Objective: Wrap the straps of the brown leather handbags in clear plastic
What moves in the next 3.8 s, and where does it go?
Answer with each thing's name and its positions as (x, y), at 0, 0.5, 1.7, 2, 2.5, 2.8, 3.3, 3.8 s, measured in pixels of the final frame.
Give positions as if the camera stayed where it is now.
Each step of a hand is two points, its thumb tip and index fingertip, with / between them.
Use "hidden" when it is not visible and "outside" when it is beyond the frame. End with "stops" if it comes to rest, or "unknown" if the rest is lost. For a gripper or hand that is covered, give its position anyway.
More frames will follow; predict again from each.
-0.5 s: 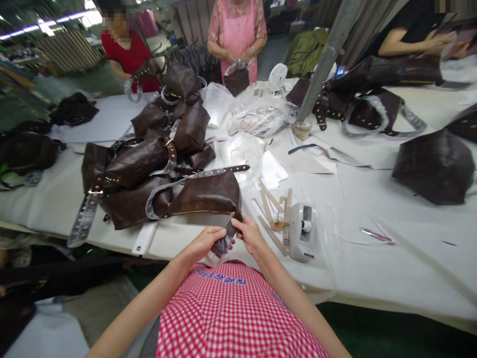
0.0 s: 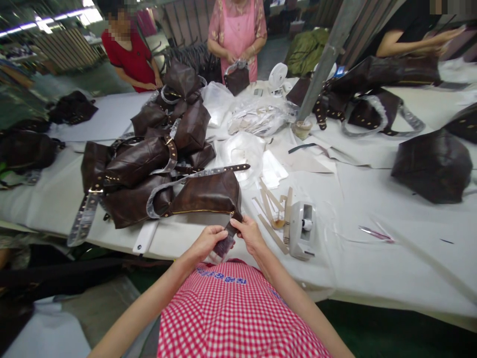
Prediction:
brown leather handbag with plastic-sleeved studded straps: (209, 195) (207, 194) (204, 191) (202, 191) (202, 194) (201, 193) (198, 194) (195, 199)
left hand: (230, 233)/(230, 238) (223, 227)/(225, 223) (214, 216)/(218, 211) (217, 216)/(215, 213) (218, 222)/(218, 217) (219, 226)/(220, 222) (222, 235)/(226, 232) (214, 240)/(215, 241)
right hand: (231, 220)/(235, 223) (234, 223)/(236, 226) (217, 228)/(213, 229) (216, 228)/(213, 229) (227, 230)/(223, 234) (228, 231)/(226, 235) (237, 230)/(231, 231) (228, 243)/(223, 244)

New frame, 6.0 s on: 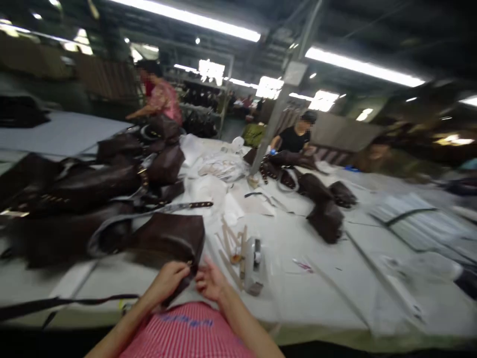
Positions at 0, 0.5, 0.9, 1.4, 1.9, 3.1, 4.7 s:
brown leather handbag with plastic-sleeved studded straps: (168, 241) (166, 243) (168, 242) (168, 244) (173, 239) hidden (142, 243)
left hand: (195, 270)/(187, 283) (186, 275)/(184, 289) (188, 276)/(186, 282) (191, 285)/(187, 286) (181, 314)/(181, 311) unknown
right hand: (193, 261)/(197, 272) (188, 269)/(193, 275) (189, 272)/(192, 279) (191, 279)/(196, 284) (199, 268)/(201, 275) unknown

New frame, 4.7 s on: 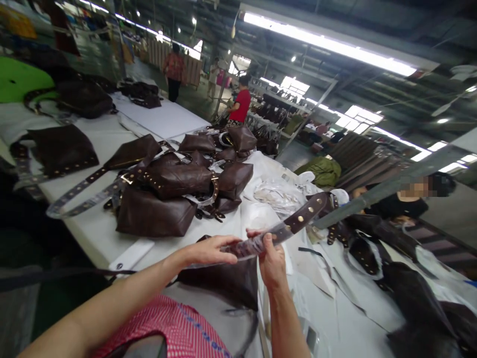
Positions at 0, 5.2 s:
brown leather handbag with plastic-sleeved studded straps: (224, 278) (240, 275)
left hand: (234, 259)/(243, 246) (186, 309)/(186, 308)

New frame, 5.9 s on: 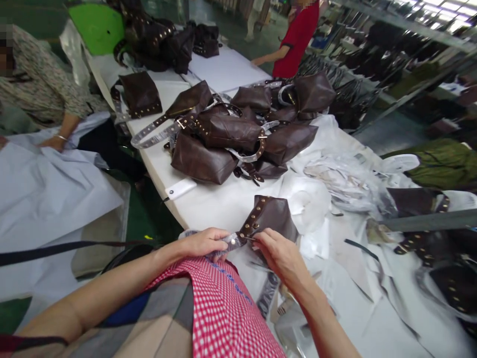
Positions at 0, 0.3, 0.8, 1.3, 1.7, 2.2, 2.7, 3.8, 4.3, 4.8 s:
brown leather handbag with plastic-sleeved studded straps: (268, 224) (271, 222) (273, 223) (274, 224) (271, 225) (270, 226) (270, 227) (269, 230) stops
small red-handled thread snips: (252, 239) (252, 242) (254, 245) (253, 248) (251, 250) (244, 251) hidden hidden hidden hidden
left hand: (228, 250)/(233, 250) (232, 254)/(232, 256) (238, 258)/(233, 257) (236, 261)/(233, 259) (236, 262)/(232, 260) (233, 265)/(231, 263) (233, 264)/(229, 262) (228, 263)/(229, 263) (229, 267)/(228, 267) (229, 268)/(229, 267)
right hand: (256, 242)/(253, 243) (257, 243)/(258, 248) (259, 247)/(259, 252) (257, 250)/(259, 255) (255, 253)/(259, 258) (247, 254)/(249, 261) (241, 250)/(245, 259) (237, 253)/(243, 260) (241, 257)/(246, 269) (246, 255)/(249, 269)

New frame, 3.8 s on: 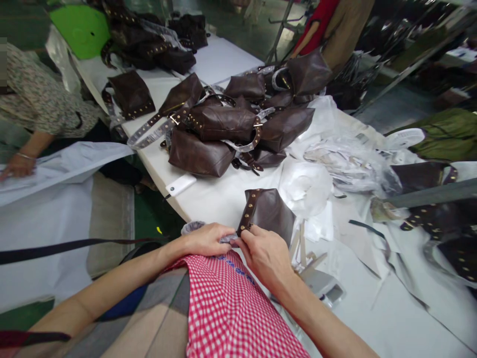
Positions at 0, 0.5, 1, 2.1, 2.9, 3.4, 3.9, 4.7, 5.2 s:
brown leather handbag with plastic-sleeved studded straps: (268, 215) (267, 216) (267, 218) (293, 223) (271, 221) (268, 217) (270, 207) (271, 207) (274, 207)
left hand: (229, 249)/(230, 250) (230, 253)/(230, 253) (230, 254)/(230, 253) (258, 244)/(250, 243) (232, 229)/(225, 244) (223, 216)/(215, 230) (212, 213)/(215, 202) (223, 200)/(219, 206) (225, 198)/(224, 194)
right hand: (238, 239)/(244, 246) (242, 242)/(247, 253) (245, 239)/(250, 253) (418, 352)/(421, 353) (235, 223)/(235, 237) (233, 224)/(229, 209) (226, 207)/(229, 205) (226, 206)/(228, 204) (222, 204)/(223, 195)

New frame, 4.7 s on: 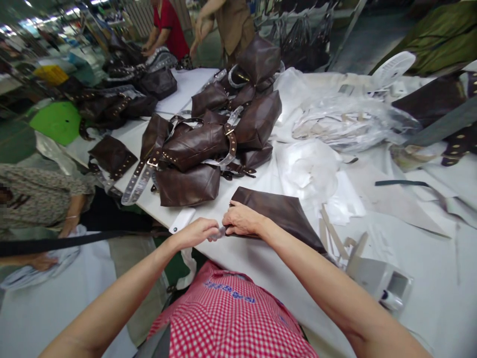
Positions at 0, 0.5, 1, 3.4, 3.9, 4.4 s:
brown leather handbag with plastic-sleeved studded straps: (274, 217) (278, 216) (278, 212) (271, 194) (267, 206) (258, 208)
left hand: (219, 232)/(218, 239) (222, 227)/(221, 223) (198, 235)/(205, 227) (228, 170)/(231, 169) (223, 185)/(224, 186) (230, 205)/(229, 206)
right hand: (228, 235)/(229, 230) (222, 235)/(222, 223) (226, 226)/(229, 223) outside outside unknown

